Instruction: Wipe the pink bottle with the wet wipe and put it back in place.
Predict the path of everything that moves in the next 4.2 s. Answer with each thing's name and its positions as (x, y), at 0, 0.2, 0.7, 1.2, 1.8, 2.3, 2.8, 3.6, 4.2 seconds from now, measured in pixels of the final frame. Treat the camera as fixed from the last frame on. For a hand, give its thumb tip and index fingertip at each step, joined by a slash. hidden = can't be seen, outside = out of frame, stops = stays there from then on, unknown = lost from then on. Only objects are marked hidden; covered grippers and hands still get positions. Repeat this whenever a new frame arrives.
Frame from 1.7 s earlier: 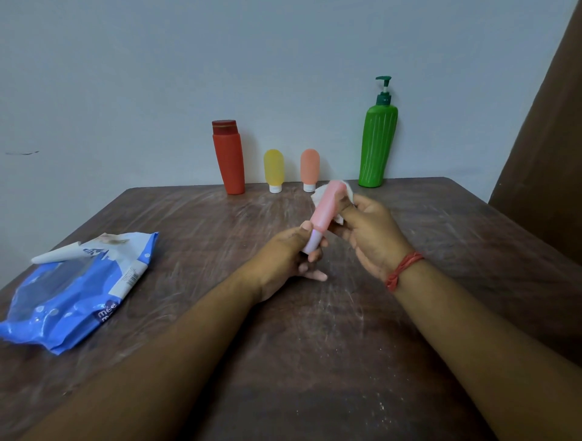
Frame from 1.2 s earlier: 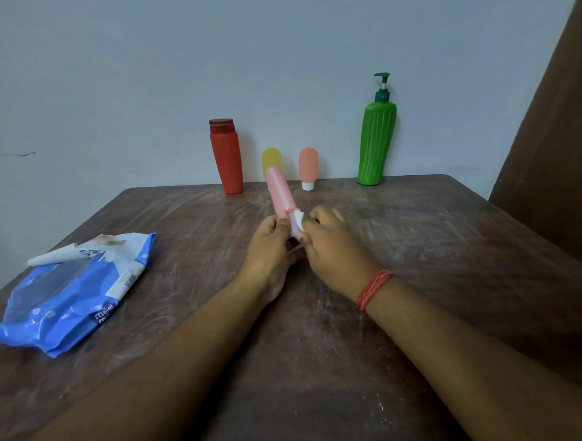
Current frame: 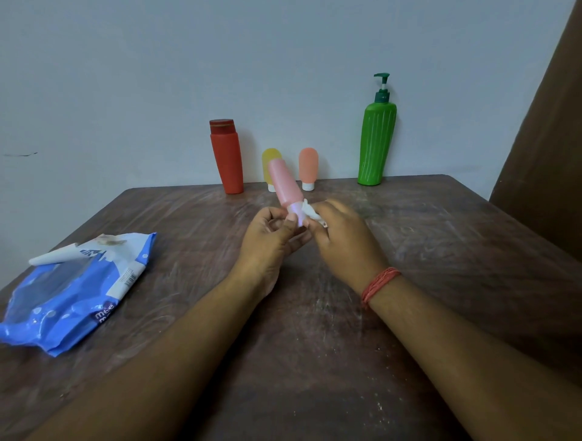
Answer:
pink bottle: (287, 191) (288, 186) (290, 188) (299, 191) (299, 213) (298, 212) (327, 189) (337, 164) (337, 164)
white wet wipe: (312, 213) (309, 213) (315, 218) (317, 227) (348, 220) (366, 205) (402, 189) stops
left hand: (295, 214)/(294, 217) (300, 217)/(291, 216) (301, 212)/(296, 206) (309, 220)/(311, 214) (305, 240)/(293, 235) (308, 237)/(297, 231) (333, 214)/(325, 213) (342, 183)/(336, 183) (342, 181)/(333, 181)
right hand: (309, 220)/(307, 208) (312, 225)/(308, 214) (304, 222)/(318, 218) (310, 234)/(315, 227) (351, 199)/(343, 209) (367, 200)/(361, 193) (394, 203)/(397, 181) (397, 194)/(400, 179) (393, 189)/(396, 179)

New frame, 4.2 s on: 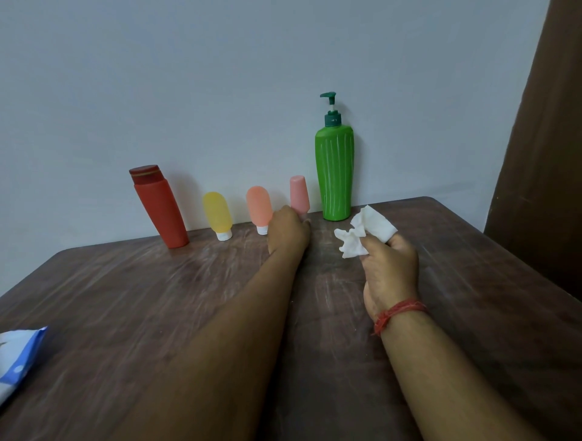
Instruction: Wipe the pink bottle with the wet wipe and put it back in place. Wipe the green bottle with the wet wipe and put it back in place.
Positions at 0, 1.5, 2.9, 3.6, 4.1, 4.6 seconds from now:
white wet wipe: (364, 231) (372, 229) (326, 242) (207, 313) (176, 324) (206, 300)
green pump bottle: (335, 166) (335, 166) (262, 237) (172, 306) (174, 304) (194, 308)
left hand: (304, 220)/(294, 220) (317, 178)/(304, 169) (269, 194)/(256, 186) (166, 316)/(186, 292) (128, 303)/(191, 296) (135, 308)/(209, 308)
right hand: (356, 234)/(358, 220) (362, 232)/(366, 217) (316, 234)/(315, 225) (206, 313)/(199, 307) (169, 352)/(184, 309) (218, 307)/(210, 296)

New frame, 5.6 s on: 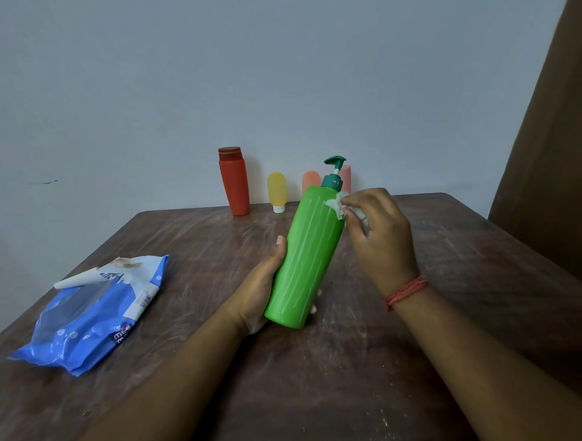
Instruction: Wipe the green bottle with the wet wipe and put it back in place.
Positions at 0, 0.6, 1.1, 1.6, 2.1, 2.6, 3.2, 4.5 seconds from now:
white wet wipe: (338, 206) (333, 200) (335, 200) (330, 202) (326, 208) (325, 217) (322, 210) (332, 216)
green pump bottle: (310, 249) (313, 251) (320, 255) (318, 258) (314, 257) (312, 255) (313, 256) (302, 248)
left hand: (284, 238)/(321, 261) (293, 239)/(321, 261) (303, 241)/(323, 249) (308, 244)/(323, 246) (304, 246)/(321, 249) (300, 245)/(319, 254) (304, 245)/(320, 245) (285, 241)/(317, 251)
right hand: (350, 209)/(344, 202) (354, 206)/(342, 193) (357, 206)/(342, 190) (353, 212)/(340, 191) (349, 217)/(334, 197) (342, 222)/(331, 209) (343, 221)/(325, 201) (344, 219)/(336, 209)

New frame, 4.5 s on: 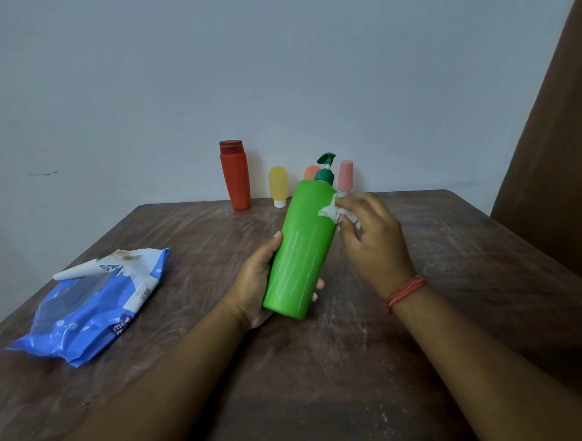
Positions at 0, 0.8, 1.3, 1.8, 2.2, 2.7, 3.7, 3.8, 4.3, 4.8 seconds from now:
white wet wipe: (334, 211) (332, 221) (342, 216) (339, 216) (351, 211) (352, 201) (330, 203) (320, 212) (320, 213) (336, 198)
green pump bottle: (303, 242) (298, 240) (302, 243) (303, 243) (309, 246) (311, 249) (314, 252) (313, 254) (311, 253) (317, 254)
left hand: (286, 235)/(318, 245) (280, 232)/(316, 244) (284, 234)/(319, 248) (285, 234)/(320, 249) (289, 235)/(322, 251) (293, 239)/(322, 255) (304, 242)/(322, 242) (304, 240)/(323, 244) (300, 240)/(320, 244) (306, 242)/(325, 243)
right hand: (346, 214)/(338, 203) (330, 219)/(337, 217) (340, 213)/(347, 211) (341, 214)/(343, 213) (349, 209)/(353, 208) (352, 205)/(352, 204) (352, 208)/(339, 195) (340, 219)/(326, 206) (342, 220)/(327, 215) (357, 207)/(346, 193)

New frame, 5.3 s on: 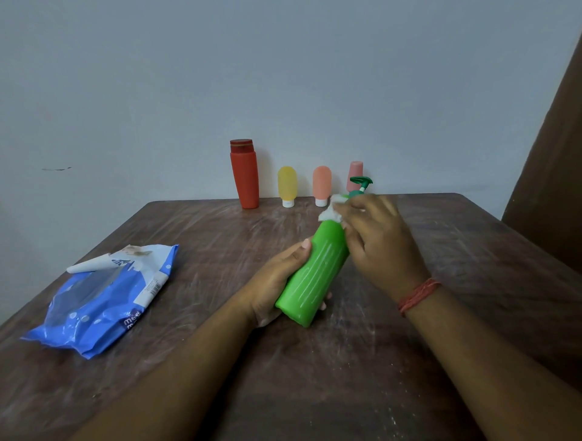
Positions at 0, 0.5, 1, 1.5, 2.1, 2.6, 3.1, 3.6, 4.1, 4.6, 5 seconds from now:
white wet wipe: (333, 209) (329, 211) (330, 221) (351, 213) (345, 214) (360, 216) (345, 201) (357, 199) (335, 216) (299, 244) (305, 244)
green pump bottle: (321, 256) (316, 250) (311, 243) (312, 244) (310, 243) (314, 248) (321, 255) (334, 258) (323, 260) (303, 240) (296, 234)
left hand: (314, 242)/(332, 243) (307, 238)/(324, 246) (291, 236)/(323, 245) (291, 238)/(327, 248) (294, 236)/(328, 247) (296, 240)/(331, 252) (313, 246)/(333, 255) (326, 256)/(337, 239) (318, 247)/(333, 242) (289, 239)/(317, 242) (277, 233)/(311, 236)
right hand: (353, 223)/(340, 203) (349, 223)/(335, 207) (347, 229)/(338, 224) (362, 216)/(356, 211) (355, 214)/(351, 208) (360, 203)/(359, 208) (360, 211)/(346, 195) (381, 212)/(361, 195) (351, 222)/(335, 221) (307, 253)/(300, 244) (315, 248)/(309, 245)

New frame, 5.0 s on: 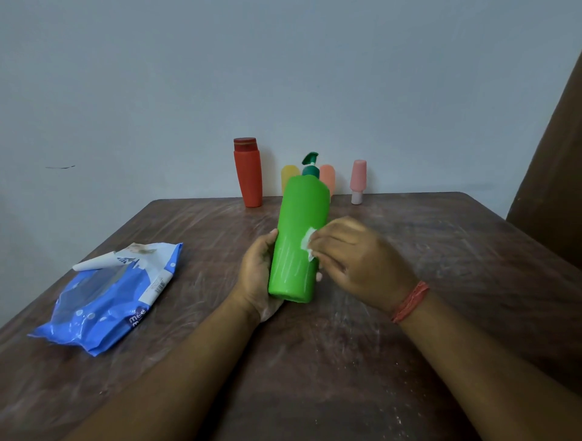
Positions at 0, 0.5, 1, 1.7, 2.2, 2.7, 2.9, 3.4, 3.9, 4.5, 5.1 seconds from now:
white wet wipe: (309, 243) (354, 206) (370, 218) (291, 243) (293, 249) (284, 260) (289, 248) (292, 251) (306, 226) (291, 243) (279, 270)
green pump bottle: (300, 233) (319, 246) (326, 249) (275, 228) (274, 227) (261, 226) (273, 225) (279, 223) (305, 235) (306, 236) (287, 230)
left hand: (282, 232)/(315, 234) (298, 240)/(333, 249) (302, 242)/(338, 252) (262, 228)/(292, 228) (257, 230)/(285, 228) (247, 228)/(277, 227) (254, 227)/(283, 225) (266, 224)/(293, 225) (293, 230)/(311, 225) (258, 218)/(311, 224) (241, 221)/(293, 227)
right hand: (320, 247)/(314, 244) (362, 211)/(356, 200) (371, 208)/(368, 202) (298, 255)/(288, 239) (303, 256)/(291, 238) (295, 263)/(284, 249) (303, 251)/(290, 236) (304, 258)/(292, 243) (322, 246)/(297, 224) (306, 259)/(283, 251) (299, 275)/(275, 276)

